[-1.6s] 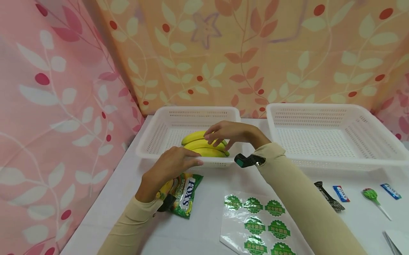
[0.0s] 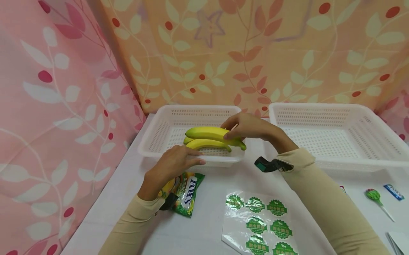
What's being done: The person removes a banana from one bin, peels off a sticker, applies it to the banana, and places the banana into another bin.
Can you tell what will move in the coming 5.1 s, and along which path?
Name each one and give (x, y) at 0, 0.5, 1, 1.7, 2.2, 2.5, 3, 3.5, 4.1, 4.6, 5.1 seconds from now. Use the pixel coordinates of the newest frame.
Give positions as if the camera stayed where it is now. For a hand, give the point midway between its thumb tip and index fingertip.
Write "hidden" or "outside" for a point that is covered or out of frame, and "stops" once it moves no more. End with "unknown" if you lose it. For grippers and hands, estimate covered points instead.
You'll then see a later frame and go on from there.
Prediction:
yellow banana: (215, 134) (245, 152) (255, 179) (256, 175) stops
round green sticker: (235, 202) (235, 202) (235, 202) (235, 202) (236, 203) (234, 202) (234, 199) (237, 198) (238, 202) (243, 192) (249, 182)
left hand: (203, 161) (203, 161) (203, 161) (231, 182) (240, 204) (238, 203) (238, 200) (241, 195) (240, 198) (240, 205) (242, 187)
right hand: (221, 136) (250, 156) (259, 181) (260, 177) (262, 177) (261, 176) (252, 183) (239, 206) (242, 209) (253, 192) (255, 190)

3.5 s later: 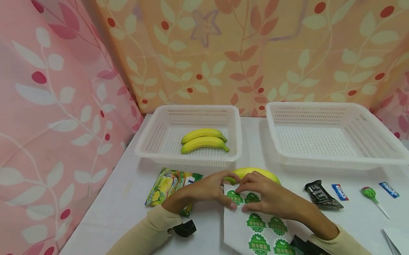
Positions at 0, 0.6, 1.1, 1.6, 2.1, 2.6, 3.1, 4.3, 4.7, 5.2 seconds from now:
yellow banana: (254, 173) (254, 173) (254, 173) (254, 173) (254, 173) (257, 176) (256, 179) (256, 179) (257, 180) (262, 183)
round green sticker: (235, 198) (235, 201) (240, 192) (246, 181) (246, 179) (254, 172) (252, 175) (251, 179) stops
round green sticker: (252, 199) (254, 201) (253, 205) stops
left hand: (238, 195) (238, 198) (238, 205) (239, 187) (241, 183) (250, 175) (251, 176) (249, 181) (249, 180) (278, 163)
right hand: (237, 205) (239, 208) (251, 191) (252, 190) (251, 181) (260, 173) (258, 174) (251, 182) (258, 183) (259, 187)

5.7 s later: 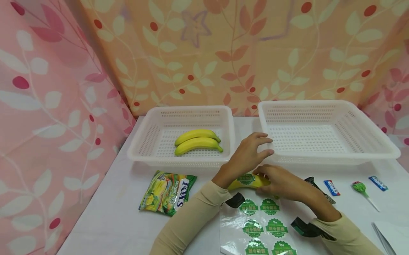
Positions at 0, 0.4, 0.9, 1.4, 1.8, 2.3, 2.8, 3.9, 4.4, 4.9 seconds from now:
yellow banana: (253, 181) (268, 180) (310, 148) (307, 129) (300, 139) (300, 143) (300, 148) stops
round green sticker: (247, 179) (268, 178) (312, 146) (306, 126) (298, 136) (298, 141) (298, 146) stops
left hand: (273, 147) (274, 147) (274, 148) (274, 148) (274, 148) (274, 147) (274, 148) (254, 163) (208, 161) (208, 161)
right hand: (254, 185) (277, 182) (320, 150) (317, 133) (309, 142) unknown

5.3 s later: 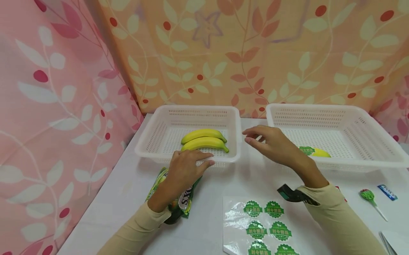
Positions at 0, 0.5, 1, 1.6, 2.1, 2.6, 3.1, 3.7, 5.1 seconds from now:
yellow banana: (205, 142) (205, 142) (205, 142) (203, 146) (205, 151) (209, 132) (239, 144) (256, 179) (257, 178)
left hand: (213, 161) (213, 160) (213, 160) (213, 161) (213, 160) (213, 160) (213, 162) (214, 161) (245, 207)
right hand: (244, 139) (207, 137) (204, 136) (206, 144) (208, 152) (214, 134) (247, 148) (261, 181) (260, 175)

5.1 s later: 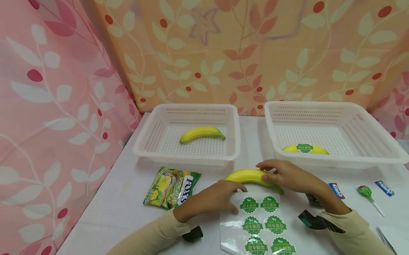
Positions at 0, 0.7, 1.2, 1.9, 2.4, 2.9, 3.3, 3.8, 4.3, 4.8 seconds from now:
round green sticker: (249, 205) (251, 198) (249, 195) (255, 184) (248, 180) (251, 174) (247, 176) (246, 179) stops
left hand: (243, 206) (246, 194) (246, 194) (251, 193) (244, 185) (242, 177) (241, 178) (240, 179) (240, 179) (242, 183)
right hand: (258, 174) (252, 204) (254, 204) (259, 190) (254, 179) (258, 174) (254, 177) (253, 178) (245, 182) (245, 184)

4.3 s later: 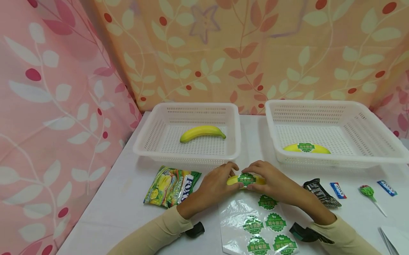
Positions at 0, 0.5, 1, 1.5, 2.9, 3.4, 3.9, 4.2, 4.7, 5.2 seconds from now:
yellow banana: (251, 181) (251, 181) (250, 182) (251, 182) (316, 165) (315, 120) (311, 128) (308, 132) (305, 139) (305, 139)
round green sticker: (247, 179) (245, 180) (245, 181) (244, 181) (318, 163) (316, 117) (310, 125) (307, 130) (301, 137) (301, 137)
left hand: (241, 179) (243, 182) (241, 183) (241, 182) (282, 149) stops
right hand: (245, 182) (245, 183) (246, 184) (251, 185) (330, 169) (328, 126) unknown

